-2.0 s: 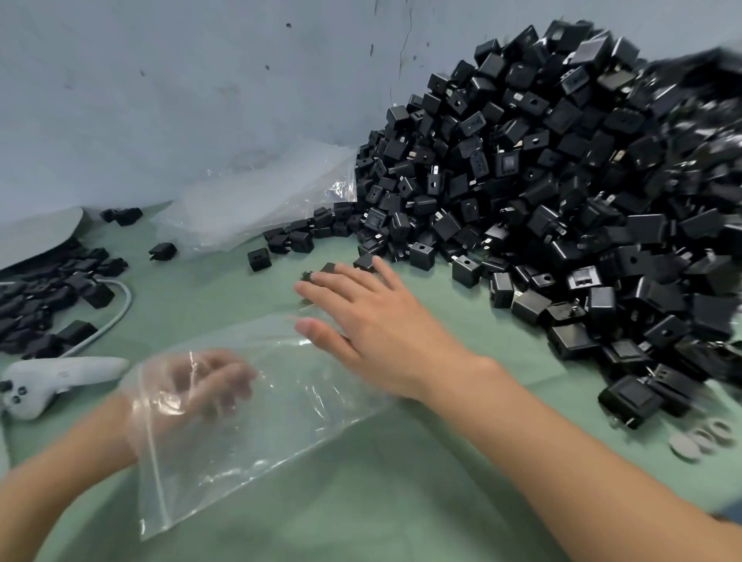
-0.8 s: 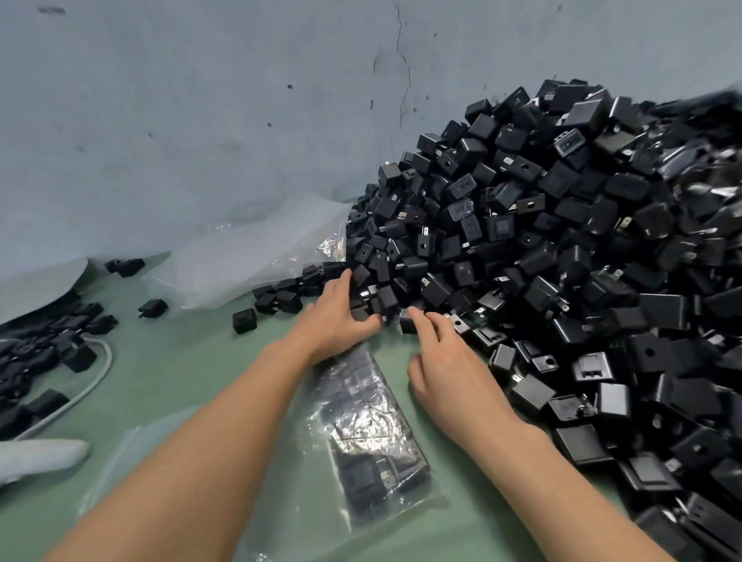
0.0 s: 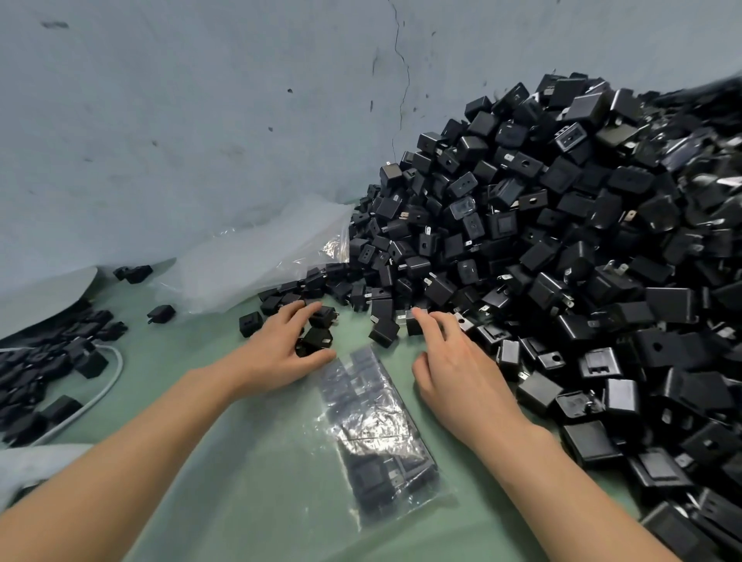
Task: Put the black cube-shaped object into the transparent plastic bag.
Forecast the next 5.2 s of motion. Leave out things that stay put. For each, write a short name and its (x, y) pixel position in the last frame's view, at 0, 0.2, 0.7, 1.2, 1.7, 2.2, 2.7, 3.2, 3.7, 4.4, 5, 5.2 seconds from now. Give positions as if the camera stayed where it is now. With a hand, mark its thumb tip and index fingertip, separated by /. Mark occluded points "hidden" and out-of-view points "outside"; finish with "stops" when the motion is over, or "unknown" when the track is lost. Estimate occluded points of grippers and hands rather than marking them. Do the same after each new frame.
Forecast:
handful of black charger cubes: (317, 330) (316, 324) (322, 318) (305, 319) (166, 317) outside (218, 421) (309, 392) (318, 393) (315, 383) (321, 389) (324, 389)
black charger cube: hidden hidden hidden hidden hidden hidden outside (150, 501) (142, 504) (182, 477) (245, 416) (253, 413)
left hand: (333, 350)/(323, 303) (329, 332)/(327, 294) (332, 317)/(332, 297) (319, 320)/(314, 299) (169, 251)/(208, 264) (186, 446)/(149, 389) outside (115, 517)/(115, 470) (142, 516)/(146, 480) (79, 467)/(130, 467) (111, 410)/(214, 414) (113, 409)/(213, 419)
right hand: (422, 348)/(416, 303) (418, 348)/(413, 304) (408, 335)/(403, 295) (413, 335)/(407, 290) (309, 342)/(290, 333) unknown

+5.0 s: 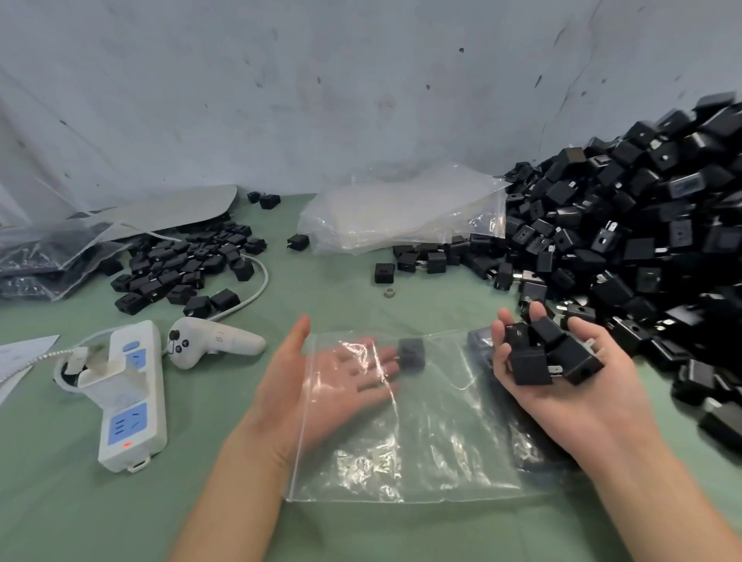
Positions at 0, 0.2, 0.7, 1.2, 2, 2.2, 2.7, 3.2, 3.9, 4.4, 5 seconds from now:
clear zip plastic bag: (429, 417) (420, 421) (440, 417) (441, 422) (430, 434) (435, 427) (423, 427) (415, 427) (414, 433) (418, 435) (456, 480)
handful of black charger cubes: (550, 351) (548, 352) (550, 353) (546, 356) (548, 356) (546, 357) (544, 357) (540, 353) (539, 343) (538, 342) (497, 351)
black charger cube: (410, 353) (411, 353) (457, 355) (459, 365) (451, 374) (448, 369) (448, 378) (448, 378) (443, 372) (459, 354) hidden
left hand: (309, 312)/(381, 343) (304, 312)/(371, 347) (402, 336)/(409, 345) (386, 325)/(406, 360) (381, 346)/(403, 355) (382, 339)/(378, 351) (367, 348)/(377, 357) (328, 403)/(333, 382) (428, 409)/(442, 392) (441, 394)/(460, 356) (447, 351)/(446, 319)
right hand: (560, 318)/(530, 302) (560, 316)/(530, 302) (562, 318)/(533, 304) (555, 320)/(526, 307) (558, 320)/(529, 307) (556, 318)/(525, 307) (554, 318)/(523, 307) (550, 313)/(519, 305) (550, 306)/(523, 296) (552, 306)/(525, 296) (511, 311)/(486, 302)

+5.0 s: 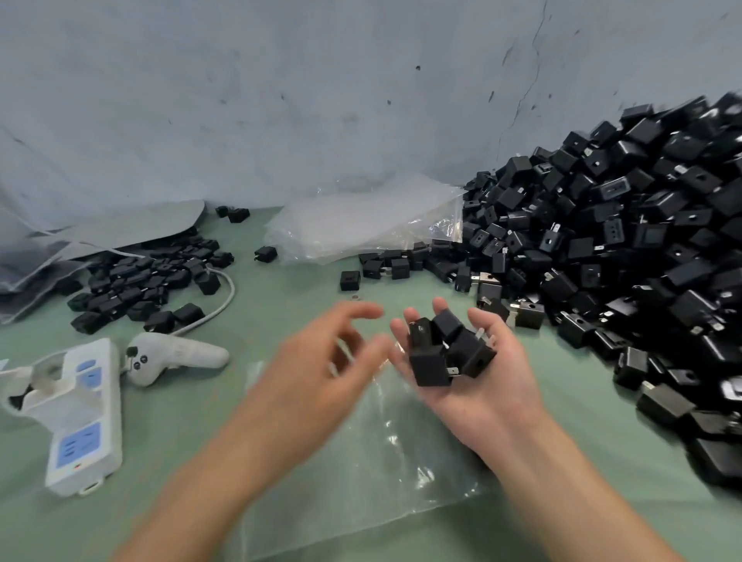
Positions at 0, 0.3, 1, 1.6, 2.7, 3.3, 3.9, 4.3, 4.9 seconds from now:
clear zip plastic bag: (371, 458) (371, 458) (371, 458) (356, 431) (371, 429) (366, 427) (394, 451) (394, 451) (365, 435)
handful of black charger cubes: (448, 348) (437, 352) (480, 338) (478, 343) (481, 344) (480, 344) (422, 348) (475, 327) (482, 331)
black charger cube: (429, 367) (394, 374) (299, 422) (339, 411) (392, 374) hidden hidden hidden hidden
black charger cube: hidden hidden hidden hidden hidden hidden (419, 397) (218, 396) (307, 417)
left hand: (389, 347)/(392, 318) (420, 390)/(405, 358) (246, 434)/(250, 420) (325, 427)/(345, 375) (426, 388)/(398, 380) (373, 381)/(377, 387) (432, 379)/(407, 371) (216, 389)/(221, 378) (297, 442)/(315, 404)
right hand: (459, 309)/(435, 302) (439, 320)/(421, 317) (480, 306)/(465, 302) (477, 311)/(461, 305) (481, 311)/(465, 307) (481, 309)/(462, 307) (433, 312)/(410, 322) (491, 293)/(469, 304) (494, 299)/(474, 312)

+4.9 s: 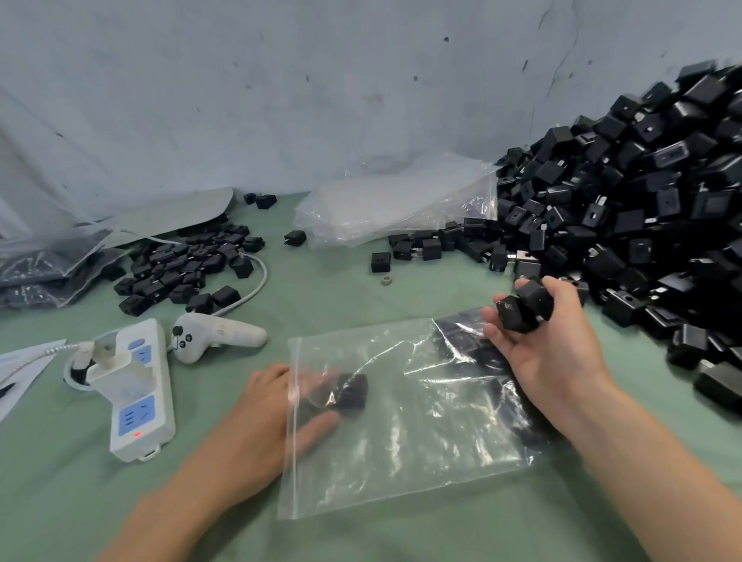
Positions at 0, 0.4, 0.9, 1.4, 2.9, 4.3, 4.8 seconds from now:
clear zip plastic bag: (412, 408) (410, 403) (405, 411) (407, 411) (423, 436) (433, 404) (428, 412)
handful of black charger cubes: (525, 307) (516, 309) (509, 310) (503, 311) hidden hidden hidden
black charger cube: (349, 392) (422, 380) (453, 387) (439, 371) hidden hidden hidden
black charger cube: hidden hidden hidden hidden (317, 395) (379, 450) (417, 428)
black charger cube: hidden hidden hidden hidden (373, 395) (351, 389) (327, 390)
left hand: (341, 415)/(356, 380) (413, 388)/(422, 367) (449, 401)/(441, 375) (473, 389)/(444, 381) (316, 386)/(317, 362) (340, 436)/(352, 408) unknown
right hand: (538, 274)/(516, 288) (527, 275)/(510, 288) (517, 278)/(501, 287) (506, 285)/(494, 288) (315, 453)/(318, 327) (317, 448)/(304, 412) (294, 446)/(279, 435)

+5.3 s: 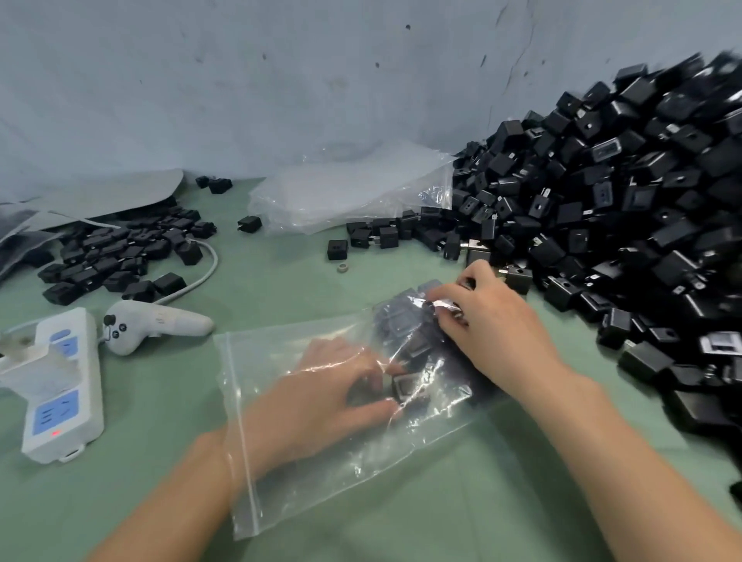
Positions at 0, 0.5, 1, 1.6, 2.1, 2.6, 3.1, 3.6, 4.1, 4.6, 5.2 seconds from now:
black charger cube: (468, 284) (464, 291) (445, 269) (260, 359) (193, 415) (192, 442) (207, 458) (276, 463) (350, 437) (417, 413) (415, 385)
left hand: (401, 409)/(393, 376) (433, 394)/(390, 386) (299, 373)/(302, 384) (284, 360)/(281, 336) (200, 441)/(197, 400) (166, 471)/(184, 413) (200, 495)/(223, 439) (258, 479)/(280, 441) unknown
right hand: (439, 307)/(429, 296) (440, 310)/(429, 305) (422, 282)/(432, 225) (288, 379)/(221, 285) (308, 396)/(284, 351) (293, 413)/(267, 384) (280, 426)/(254, 389) (262, 443)/(262, 363) (222, 478)/(215, 377) (392, 286)/(376, 252) (434, 320)/(429, 296)

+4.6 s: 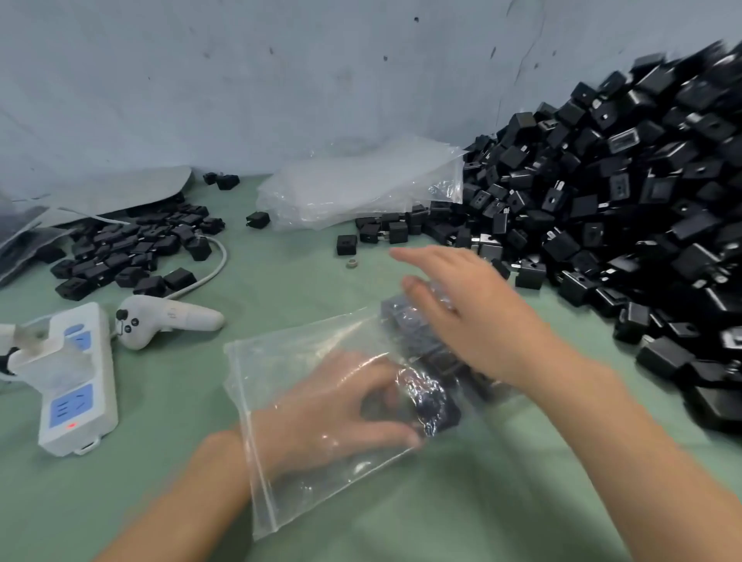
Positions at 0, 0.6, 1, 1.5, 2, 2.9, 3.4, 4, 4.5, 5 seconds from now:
clear zip plastic bag: (359, 400) (363, 397) (362, 403) (363, 400) (358, 370) stops
black charger cube: (431, 408) (429, 380) (428, 383) (434, 386) hidden hidden hidden hidden hidden hidden
handful of black charger cubes: hidden hidden hidden hidden hidden (535, 250) (538, 253) (557, 255) (557, 235) (547, 224)
left hand: (428, 436)/(414, 399) (444, 396)/(412, 398) (450, 397)/(408, 400) (466, 411)/(412, 393) (173, 352)/(188, 358) (554, 269)/(514, 219) (538, 266)/(516, 217) (551, 266)/(534, 224) (546, 233)/(542, 202) (552, 207)/(535, 183)
right hand: (406, 279)/(388, 245) (447, 314)/(440, 290) (449, 312)/(442, 290) (440, 320)/(431, 300) (466, 297)/(455, 279) (563, 278)/(545, 280) (566, 278)/(566, 275) (568, 273)/(551, 266) (579, 252)/(558, 245) (588, 227)/(563, 221)

